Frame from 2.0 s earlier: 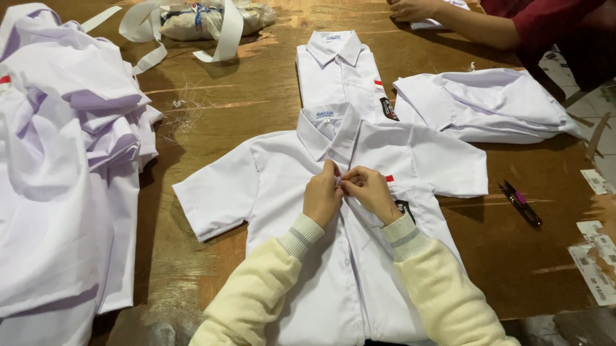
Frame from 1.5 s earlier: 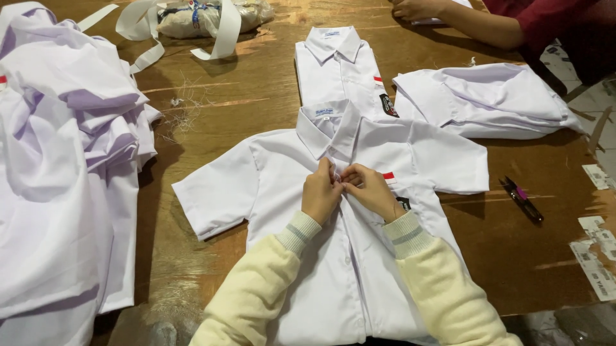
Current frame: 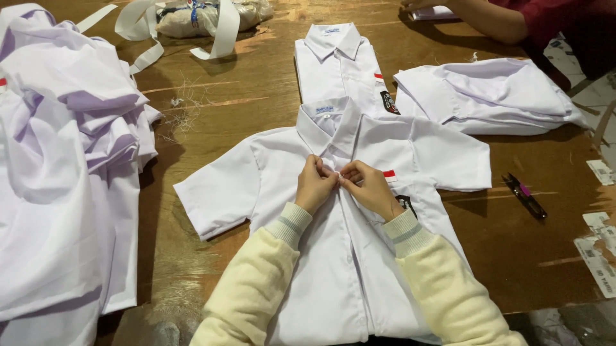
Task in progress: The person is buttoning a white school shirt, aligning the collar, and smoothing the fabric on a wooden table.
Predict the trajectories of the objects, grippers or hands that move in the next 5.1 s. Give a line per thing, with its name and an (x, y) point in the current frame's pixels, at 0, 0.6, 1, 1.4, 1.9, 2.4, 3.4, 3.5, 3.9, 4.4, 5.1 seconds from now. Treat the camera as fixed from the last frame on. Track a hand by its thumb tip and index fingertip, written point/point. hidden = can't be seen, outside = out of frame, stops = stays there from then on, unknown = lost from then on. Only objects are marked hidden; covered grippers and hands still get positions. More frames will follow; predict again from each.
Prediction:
left hand: (335, 176)/(322, 168) (335, 176)/(326, 172) (338, 175)/(328, 176) (344, 179)/(325, 170) (337, 182)/(322, 171) (339, 181)/(328, 168) (342, 182)/(329, 170) (341, 182)/(329, 170) (339, 183)/(324, 168) (339, 180)/(336, 168) (337, 181)/(330, 171)

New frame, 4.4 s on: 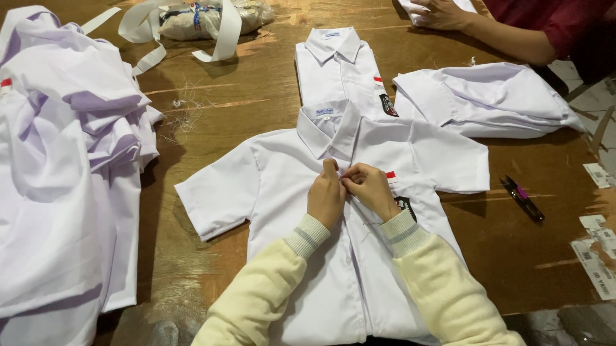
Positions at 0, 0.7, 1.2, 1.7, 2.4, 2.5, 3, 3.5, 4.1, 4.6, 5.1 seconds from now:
left hand: (339, 181)/(335, 169) (336, 182)/(330, 172) (337, 182)/(325, 166) (336, 182)/(326, 167) (331, 179)/(326, 166) (332, 180)/(327, 167) (313, 156)/(317, 139) (321, 133)/(320, 136) stops
right hand: (344, 181)/(343, 175) (344, 182)/(343, 175) (345, 182)/(342, 174) (339, 181)/(339, 172) (340, 180)/(341, 174) (339, 181)/(341, 175) (350, 263)/(376, 261) (369, 275)/(374, 277) (344, 314)/(369, 316) (367, 322)/(378, 322) (373, 335)/(382, 326)

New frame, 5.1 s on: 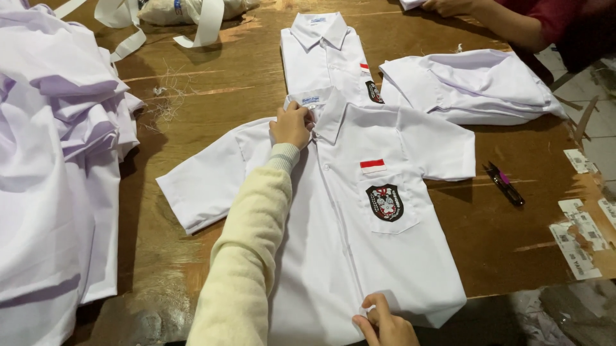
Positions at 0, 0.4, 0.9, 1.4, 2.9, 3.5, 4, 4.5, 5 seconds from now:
left hand: (309, 124)/(309, 121) (304, 131)/(306, 129) (315, 136)/(313, 135) (315, 132)/(313, 131) (326, 222)/(327, 214) (338, 203)/(333, 205) (345, 217)/(336, 203) (333, 230)/(341, 213) (348, 289)/(340, 248)
right hand: (358, 318)/(367, 309) (356, 337)/(368, 322) (358, 331)/(367, 323) (361, 332)/(365, 335) unknown

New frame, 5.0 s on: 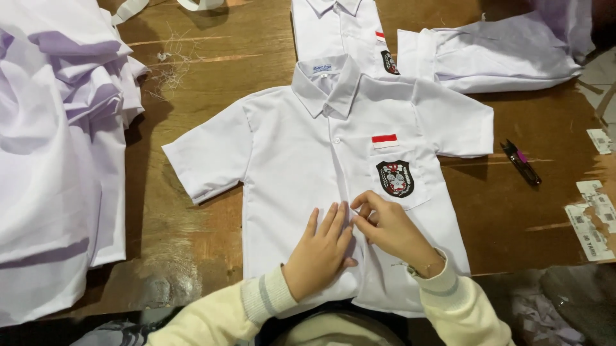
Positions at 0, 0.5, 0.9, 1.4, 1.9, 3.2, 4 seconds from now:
left hand: (356, 264)/(350, 223) (381, 280)/(361, 274) (369, 286)/(360, 276) (364, 308)/(351, 295) (341, 315)/(343, 303) (342, 89)/(330, 93) (344, 132)/(346, 115)
right hand: (354, 218)/(354, 212) (346, 227)/(346, 215) (348, 224)/(345, 209) (336, 219)/(339, 181) (333, 211)/(335, 174) (321, 205)/(332, 166) (321, 206)/(333, 167)

